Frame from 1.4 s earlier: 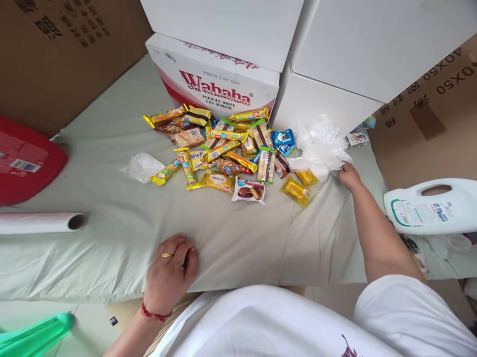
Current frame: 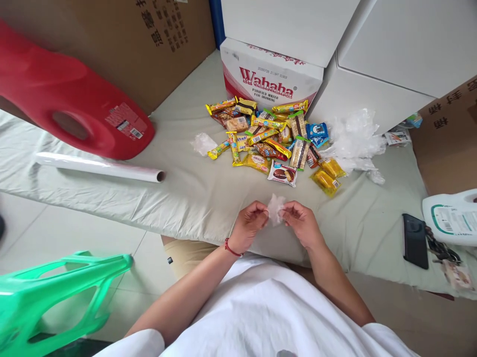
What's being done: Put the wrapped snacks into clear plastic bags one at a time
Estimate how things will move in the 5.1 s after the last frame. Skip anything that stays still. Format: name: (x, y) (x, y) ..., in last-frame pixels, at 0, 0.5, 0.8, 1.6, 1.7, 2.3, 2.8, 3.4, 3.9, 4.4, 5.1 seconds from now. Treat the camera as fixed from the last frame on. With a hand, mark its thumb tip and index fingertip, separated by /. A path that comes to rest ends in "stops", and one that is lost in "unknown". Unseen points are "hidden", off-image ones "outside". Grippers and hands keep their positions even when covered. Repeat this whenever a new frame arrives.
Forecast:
clear plastic bag: (276, 209) (286, 204) (276, 210) (266, 204) (267, 203) (271, 200) (265, 202) (269, 212) (265, 203) (268, 209) (270, 210)
left hand: (269, 211)/(265, 213) (277, 221)/(268, 206) (265, 190)/(261, 196) (257, 188)/(249, 196) (256, 188)/(248, 197) (263, 194)/(251, 199) (248, 176)/(243, 193) (228, 177)/(235, 199) (237, 188)/(228, 182) (262, 231)/(258, 236) (257, 248)/(253, 255)
right hand: (282, 211)/(285, 209) (300, 208)/(302, 208) (312, 205)/(313, 210) (300, 206)/(301, 203) (289, 217)/(294, 199) (282, 210)/(276, 209) (288, 241)/(289, 229) (303, 223)/(303, 225) (276, 220)/(273, 212) (290, 231)/(287, 228) (271, 258)/(270, 255)

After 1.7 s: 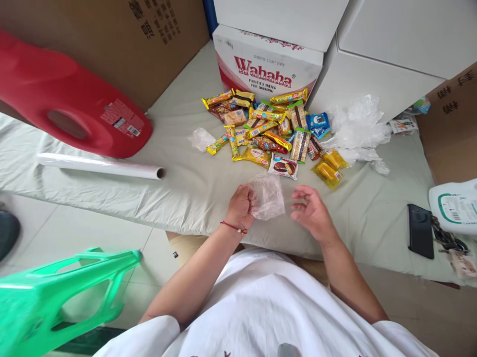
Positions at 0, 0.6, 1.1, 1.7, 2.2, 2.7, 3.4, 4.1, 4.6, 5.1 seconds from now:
clear plastic bag: (267, 196) (270, 193) (264, 195) (269, 205) (265, 197) (267, 202) (269, 204) (266, 205) (276, 213) (269, 208)
left hand: (255, 182)/(247, 192) (262, 187)/(250, 193) (246, 170)/(242, 188) (226, 172)/(234, 194) (236, 183)/(226, 177) (262, 224)/(258, 230) (258, 241)/(254, 248) (264, 236)/(261, 242) (235, 243)/(231, 250) (255, 195)/(247, 191)
right hand: (289, 209)/(294, 192) (282, 203)/(276, 202) (288, 233)/(289, 222) (304, 216)/(304, 218) (276, 213)/(273, 206) (291, 224)/(287, 221) (272, 250)/(272, 248) (291, 225)/(292, 230) (316, 223)/(316, 223) (281, 204)/(277, 209)

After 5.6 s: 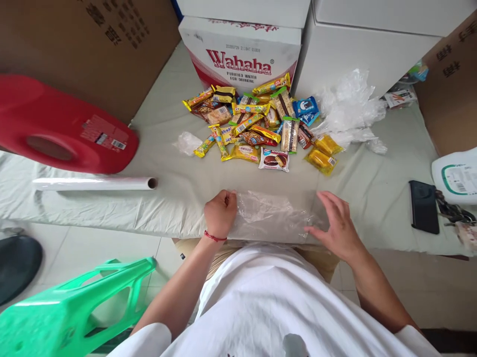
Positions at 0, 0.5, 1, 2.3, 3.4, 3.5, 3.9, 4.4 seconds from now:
clear plastic bag: (272, 213) (274, 208) (284, 210) (272, 211) (272, 211) (272, 211) (272, 211) (265, 209)
yellow wrapped snack cake: (320, 161) (320, 161) (320, 161) (331, 161) (269, 205) (269, 205) hidden hidden
yellow wrapped snack cake: (329, 146) (329, 146) (329, 146) (329, 146) (326, 169) (300, 186) (266, 201) (264, 205)
left hand: (233, 193)/(231, 205) (208, 198)/(203, 191) (258, 231)/(263, 233) (256, 193)/(259, 178) (247, 194)/(250, 179) (247, 194)/(250, 179) (233, 208)/(237, 194) (243, 243)/(249, 243)
right hand: (304, 225)/(314, 196) (297, 190)/(298, 201) (300, 183)/(301, 194) (329, 169)/(336, 156) (324, 178)/(329, 159) (300, 197)/(301, 175) (267, 219)/(262, 197) (274, 209)/(262, 201)

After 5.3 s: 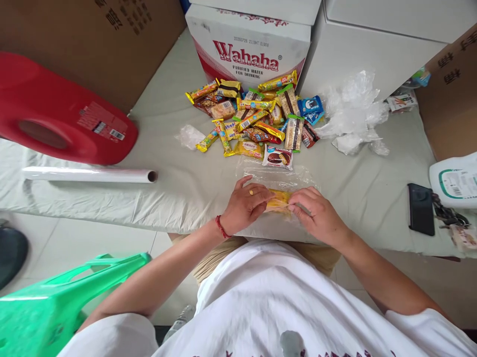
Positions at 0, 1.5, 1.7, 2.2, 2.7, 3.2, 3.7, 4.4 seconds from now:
clear plastic bag: (279, 196) (283, 203) (278, 204) (268, 202) (267, 204) (261, 200) (254, 202) (250, 198)
yellow wrapped snack cake: (277, 200) (274, 200) (273, 202) (266, 202) (265, 202) (263, 200) (261, 202) (259, 202)
left hand: (266, 201)/(274, 199) (272, 192)/(245, 158) (270, 197)/(241, 162) (270, 198)/(261, 190) (262, 186)/(262, 183) (235, 185)/(235, 168) (237, 196)/(239, 194) (244, 189)/(240, 192)
right hand: (291, 206)/(289, 210) (272, 169)/(272, 172) (273, 185)/(271, 189) (275, 211)/(260, 207) (273, 211)/(257, 210) (275, 205)/(261, 205) (277, 205)/(265, 197) (274, 205)/(255, 199)

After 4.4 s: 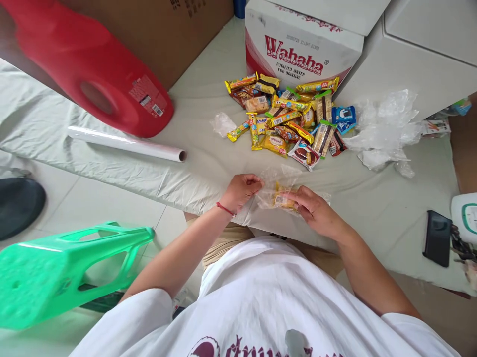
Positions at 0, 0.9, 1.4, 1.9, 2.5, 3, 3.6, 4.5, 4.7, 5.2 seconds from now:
clear plastic bag: (282, 193) (283, 195) (294, 196) (302, 196) (304, 193) (301, 198) (302, 201) (305, 203) (303, 202) (306, 199)
yellow wrapped snack cake: (283, 199) (281, 194) (287, 196) (293, 193) (295, 191) (293, 195) stops
left hand: (270, 184)/(263, 186) (266, 184)/(264, 187) (281, 189)/(280, 200) (288, 198)/(285, 182) (286, 203)/(297, 198) (291, 202)/(275, 191) (289, 198)/(277, 195) stops
right hand: (296, 205)/(279, 195) (287, 209)/(268, 205) (290, 213)/(272, 211) (298, 217)/(282, 216) (297, 216)/(283, 217) (299, 226)/(288, 225) (327, 219)/(319, 219) (348, 203)/(344, 200) (324, 220)/(324, 210) (344, 207)/(343, 207)

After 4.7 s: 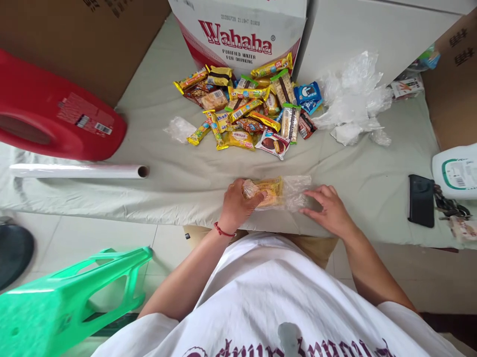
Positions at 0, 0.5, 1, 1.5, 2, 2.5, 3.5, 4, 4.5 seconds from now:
clear plastic bag: (278, 193) (281, 190) (279, 189) (271, 191) (280, 189) (288, 189) (408, 111) (411, 103) (414, 94)
yellow wrapped snack cake: (268, 192) (268, 191) (268, 190) (268, 191) (280, 188) (289, 188) (408, 111) (411, 103) (414, 94)
left hand: (265, 191)/(253, 188) (264, 190)/(251, 189) (264, 191)/(251, 189) (263, 192)/(251, 190) (281, 204)/(285, 201) (264, 191)/(259, 186) (226, 201)/(229, 193) (225, 203)/(223, 198) (224, 200)/(222, 199)
right hand: (302, 208)/(301, 197) (319, 190)/(320, 190) (298, 200)/(294, 201) (295, 191)/(293, 182) (287, 202)/(280, 200) (292, 193)/(284, 185) (413, 90)/(412, 90) unknown

